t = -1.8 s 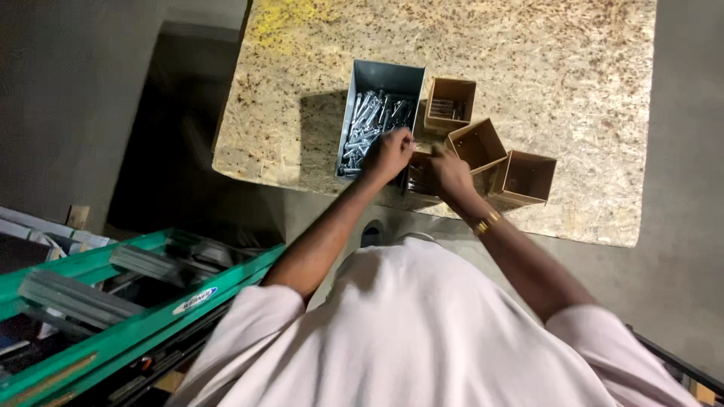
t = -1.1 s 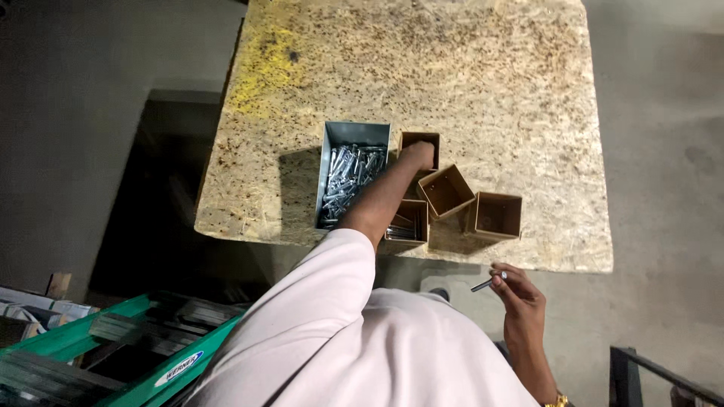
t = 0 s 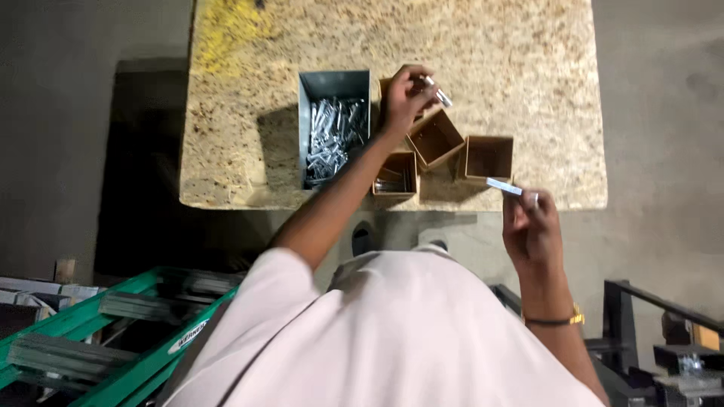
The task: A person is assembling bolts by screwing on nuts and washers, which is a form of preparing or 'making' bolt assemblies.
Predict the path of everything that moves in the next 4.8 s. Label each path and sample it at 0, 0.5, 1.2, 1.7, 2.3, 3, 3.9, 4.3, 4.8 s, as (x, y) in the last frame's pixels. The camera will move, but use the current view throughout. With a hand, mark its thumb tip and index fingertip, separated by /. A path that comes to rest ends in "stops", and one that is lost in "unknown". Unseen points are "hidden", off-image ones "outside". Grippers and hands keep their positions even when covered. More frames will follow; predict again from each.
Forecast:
silver threaded bolt: (510, 189) (492, 167) (498, 177) (515, 188) (571, 207) (558, 235) hidden hidden (498, 186)
silver metal sleeve: (437, 92) (432, 176) (446, 164) (490, 177) (571, 205) (558, 235) hidden hidden hidden
left hand: (435, 88)/(429, 76) (426, 181)/(433, 155) (432, 161)/(419, 145) (486, 186)/(470, 166) (506, 157)/(511, 147) (488, 164)/(487, 166) (467, 178)/(469, 173) (466, 161)/(464, 157) (495, 170)/(493, 173)
right hand: (524, 193)/(528, 198) (510, 168)/(514, 166) (512, 180)/(518, 178) (530, 189)/(535, 190) (559, 211)/(549, 191) (556, 237)/(554, 224) (463, 182)/(458, 187) (465, 166)/(460, 165) (510, 175)/(496, 194)

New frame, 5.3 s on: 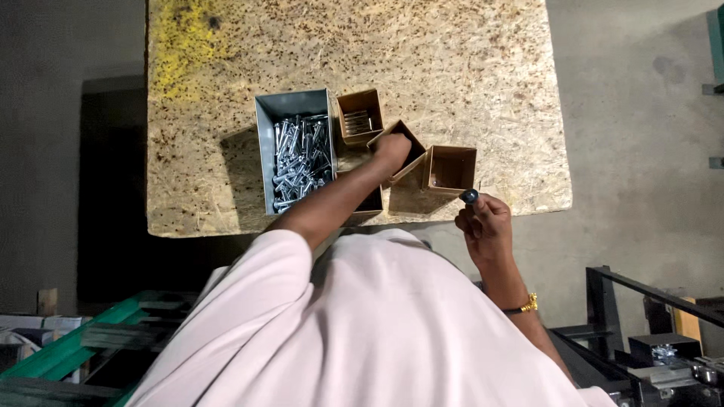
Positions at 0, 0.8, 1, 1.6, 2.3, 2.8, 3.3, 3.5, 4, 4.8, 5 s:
silver threaded bolt: (472, 199) (478, 198) (471, 199) (416, 210) (397, 218) (362, 227) (330, 216) (320, 217) (301, 192) hidden hidden
silver metal sleeve: hidden hidden hidden (418, 211) (385, 221) (361, 227) (330, 216) (322, 218) (303, 193) hidden hidden
round metal washer: (469, 197) (477, 196) (470, 197) (405, 206) (392, 217) (350, 217) (312, 216) (310, 216) hidden hidden hidden
small hex nut: hidden hidden hidden (390, 209) (391, 217) (347, 217) (308, 216) hidden hidden hidden hidden
left hand: (397, 159)/(399, 156) (408, 145)/(408, 150) (430, 173)/(427, 159) (391, 208)/(385, 202) (320, 176)/(313, 158) (334, 225)/(336, 233) (310, 223)/(309, 218) (304, 222)/(305, 218) (287, 194)/(290, 193) (372, 124)/(369, 128) (372, 122)/(373, 121)
right hand: (477, 197)/(465, 198) (485, 198)/(470, 199) (477, 198)/(465, 199) (402, 211)/(403, 204) (400, 212)/(383, 224) (359, 237)/(364, 213) (344, 213)/(346, 222) (335, 200)/(338, 230) (338, 188)/(345, 195) (370, 197)/(372, 194) (395, 211)/(405, 211)

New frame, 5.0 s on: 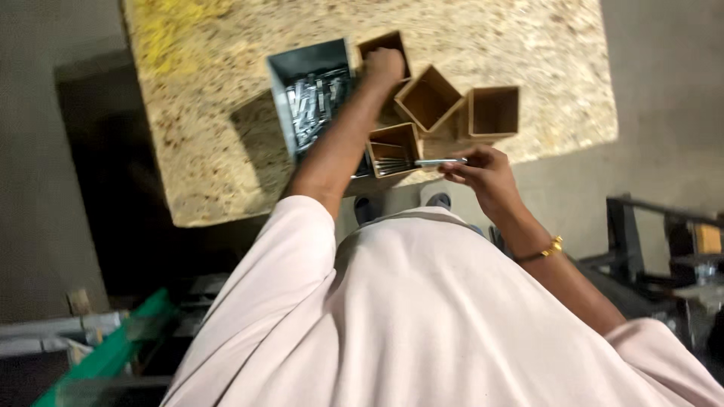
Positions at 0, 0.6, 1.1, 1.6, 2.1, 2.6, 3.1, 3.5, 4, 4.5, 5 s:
silver threaded bolt: (441, 162) (503, 166) (473, 163) (514, 184) (553, 200) (565, 179) (530, 154) (550, 162) (566, 176) (563, 173) (564, 166)
silver metal sleeve: hidden (395, 57) (432, 156) (514, 185) (554, 201) (566, 180) hidden hidden hidden hidden hidden
round metal washer: hidden hidden hidden hidden hidden hidden (535, 153) (549, 161) (566, 176) (563, 172) (564, 165)
left hand: (392, 70)/(391, 69) (399, 61)/(395, 56) (430, 162)/(415, 148) (496, 139)/(497, 139) (471, 121)/(473, 123) (546, 139)/(553, 136) (541, 187)/(552, 164) (421, 110)/(428, 114) (428, 117)/(426, 116) stops
right hand: (444, 166)/(455, 164) (506, 174)/(514, 172) (475, 170)/(485, 159) (528, 162)/(515, 176) (562, 199)/(558, 203) (577, 174)/(566, 183) (550, 143)/(539, 170) (563, 149)/(551, 173) (579, 163)/(569, 184) (577, 159)/(569, 188) (578, 154)/(572, 183)

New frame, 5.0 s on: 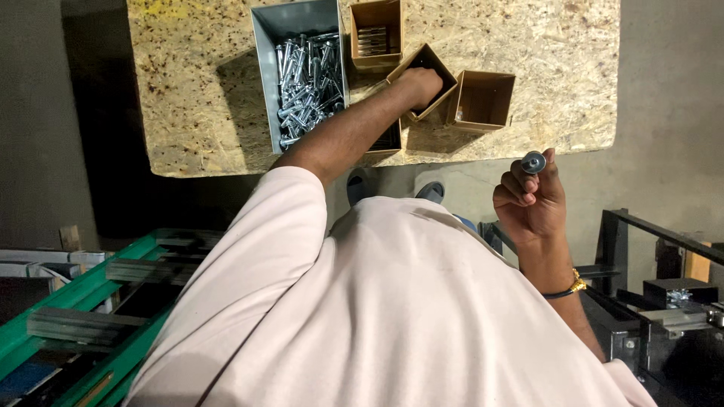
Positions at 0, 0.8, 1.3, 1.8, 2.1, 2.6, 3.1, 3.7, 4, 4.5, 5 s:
silver threaded bolt: (533, 164) (510, 165) (478, 142) (446, 139) (436, 135) (406, 142) (415, 138) (406, 143) (403, 137) (340, 160) (306, 151)
silver metal sleeve: hidden hidden hidden (450, 140) (438, 135) (426, 137) (413, 139) (404, 138) (401, 138) (340, 160) (307, 151)
round metal washer: (533, 163) (511, 163) (474, 141) (433, 138) (424, 137) (405, 143) (398, 141) (402, 144) (383, 141) hidden hidden
small hex nut: hidden hidden (467, 144) (418, 140) (401, 146) (378, 153) (369, 150) (400, 144) (378, 142) hidden hidden
left hand: (423, 95)/(427, 97) (435, 87)/(436, 84) (468, 158)/(466, 143) (420, 152)/(415, 138) (396, 163)/(396, 157) (381, 156)/(375, 124) (384, 164)/(370, 136) (348, 135)/(342, 92) (357, 162)/(348, 158) (327, 171)/(320, 161) (282, 152)/(283, 153)
right hand: (549, 153)/(537, 182) (525, 157)/(515, 178) (492, 133)/(491, 143) (438, 129)/(445, 138) (426, 128)/(428, 135) (414, 123)/(411, 141) (415, 124)/(415, 138) (416, 124)/(413, 143) (400, 120)/(408, 137) (348, 147)/(358, 171) (323, 135)/(328, 157)

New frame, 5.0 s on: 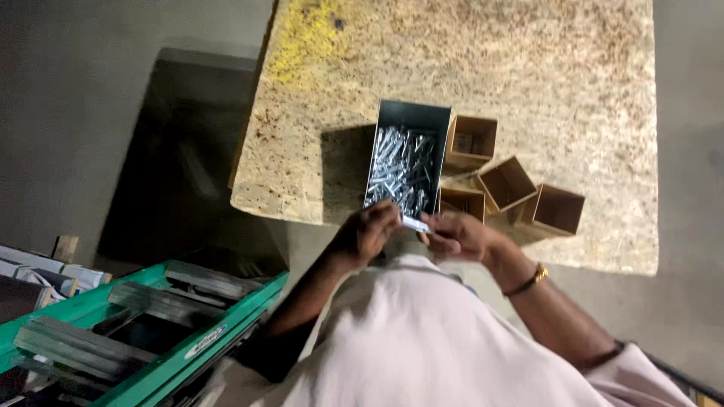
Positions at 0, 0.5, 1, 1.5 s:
left hand: (398, 220)/(394, 221) (392, 204)/(392, 196) (407, 236)/(406, 226) (464, 223)/(453, 223)
right hand: (428, 214)/(428, 234) (466, 138)/(469, 141) (435, 115)/(438, 121) (448, 140)/(452, 145)

